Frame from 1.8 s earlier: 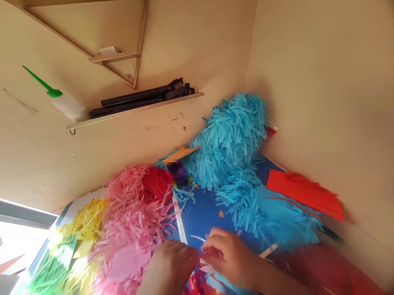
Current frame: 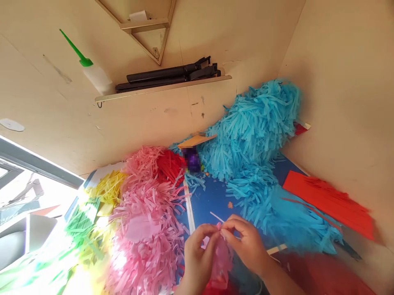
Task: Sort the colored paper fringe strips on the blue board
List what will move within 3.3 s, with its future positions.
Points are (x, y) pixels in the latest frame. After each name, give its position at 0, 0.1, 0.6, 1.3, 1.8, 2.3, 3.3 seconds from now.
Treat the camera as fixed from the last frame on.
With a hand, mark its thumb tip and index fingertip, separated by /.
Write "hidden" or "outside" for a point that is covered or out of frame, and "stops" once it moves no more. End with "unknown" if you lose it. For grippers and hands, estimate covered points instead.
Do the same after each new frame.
pink paper fringe tassel: (219, 256) (218, 256) (224, 257) (226, 262) (226, 262) (224, 257) (220, 257)
white string: (217, 217) (216, 218) (216, 218) (218, 223) (216, 220) (218, 220) (241, 270)
left hand: (217, 232)/(218, 232) (217, 231)/(218, 233) (219, 229)/(219, 233) (218, 230)/(218, 235) (220, 233)/(219, 237) (224, 238)/(220, 238) (219, 233)/(213, 232)

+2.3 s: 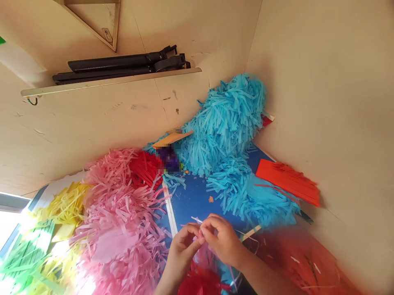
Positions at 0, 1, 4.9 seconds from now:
pink paper fringe tassel: (204, 256) (200, 258) (201, 273)
white string: (197, 220) (221, 263) hidden
left hand: (203, 237)/(200, 238) (199, 233)/(194, 232) (135, 218)/(140, 219)
right hand: (205, 227)/(203, 235) (202, 231)/(202, 234) (216, 235)/(207, 229)

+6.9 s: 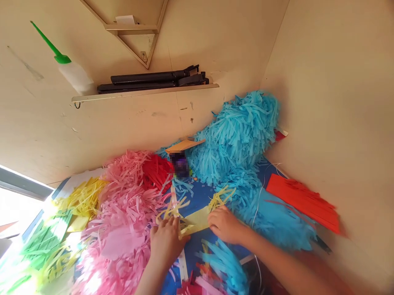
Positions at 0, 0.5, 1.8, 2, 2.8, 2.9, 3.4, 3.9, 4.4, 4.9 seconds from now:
left hand: (184, 233)/(179, 218) (193, 233)/(196, 234) (187, 223)/(185, 233) (187, 223)/(185, 232) (196, 231)/(195, 228) (195, 228)/(194, 227) (189, 229)/(195, 228) (187, 221)/(186, 230) (186, 220)/(184, 223) (195, 223)/(195, 223)
right hand: (212, 225)/(211, 228) (210, 225)/(211, 226) (203, 212)/(208, 216) (203, 212)/(208, 216) (207, 219)/(209, 222) (207, 217)/(209, 221) (204, 221)/(206, 224) (205, 213)/(210, 215) (205, 211)/(208, 209) (203, 216)/(205, 217)

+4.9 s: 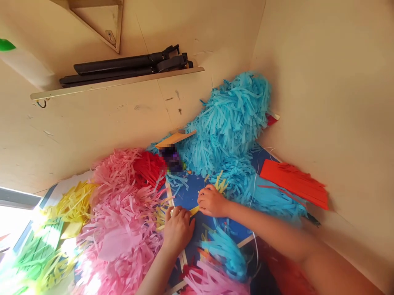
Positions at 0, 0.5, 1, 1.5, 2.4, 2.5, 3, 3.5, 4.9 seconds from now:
left hand: (192, 215)/(192, 215) (187, 216)/(191, 219) (185, 217)/(185, 219) (184, 214)/(184, 220) (192, 216)/(194, 218) (193, 214)/(194, 216) (190, 216)/(196, 215) (189, 215)/(189, 217) (191, 211)/(196, 213)
right hand: (199, 207)/(201, 208) (200, 206)/(201, 211) (206, 204)/(208, 204) (207, 202)/(210, 204) (201, 207)/(205, 210) (201, 207)/(204, 210) (203, 206)/(204, 211) (209, 206)/(210, 206) (198, 209)/(201, 211)

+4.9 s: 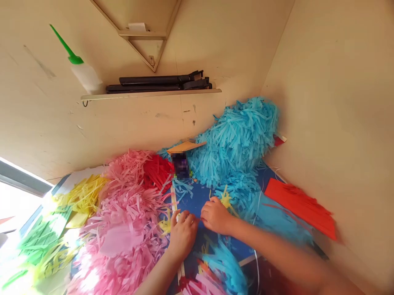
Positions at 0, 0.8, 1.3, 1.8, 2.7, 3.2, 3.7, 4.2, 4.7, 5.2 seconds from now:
yellow paper fringe strip: (199, 218) (200, 247) (198, 249) (198, 251) (197, 255) (196, 260) (199, 263) (201, 261) (199, 257) (201, 257)
left hand: (195, 218)/(199, 221) (190, 228)/(192, 226) (192, 231)/(196, 227) unknown
right hand: (202, 218)/(204, 220) (191, 226)/(195, 228) (193, 223)/(195, 222) (200, 188)/(199, 189) (204, 224)/(203, 225) (205, 227)/(205, 229) (205, 233)/(202, 231) (207, 233)/(207, 236) (206, 231)/(204, 234) (208, 230)/(205, 233)

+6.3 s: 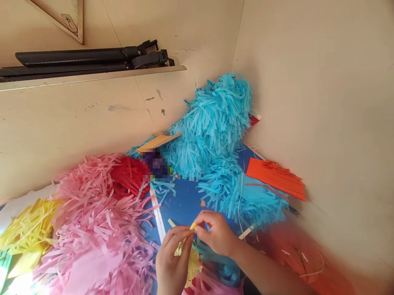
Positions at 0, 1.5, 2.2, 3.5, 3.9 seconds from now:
yellow paper fringe strip: (193, 259) hidden (177, 271) (187, 277) (172, 273)
white string: (239, 202) (230, 174) (219, 190) (221, 187) (223, 184)
right hand: (196, 228)/(192, 232) (216, 196)/(207, 196) (186, 230)/(196, 245) (186, 232)/(182, 240) (186, 239)/(183, 236)

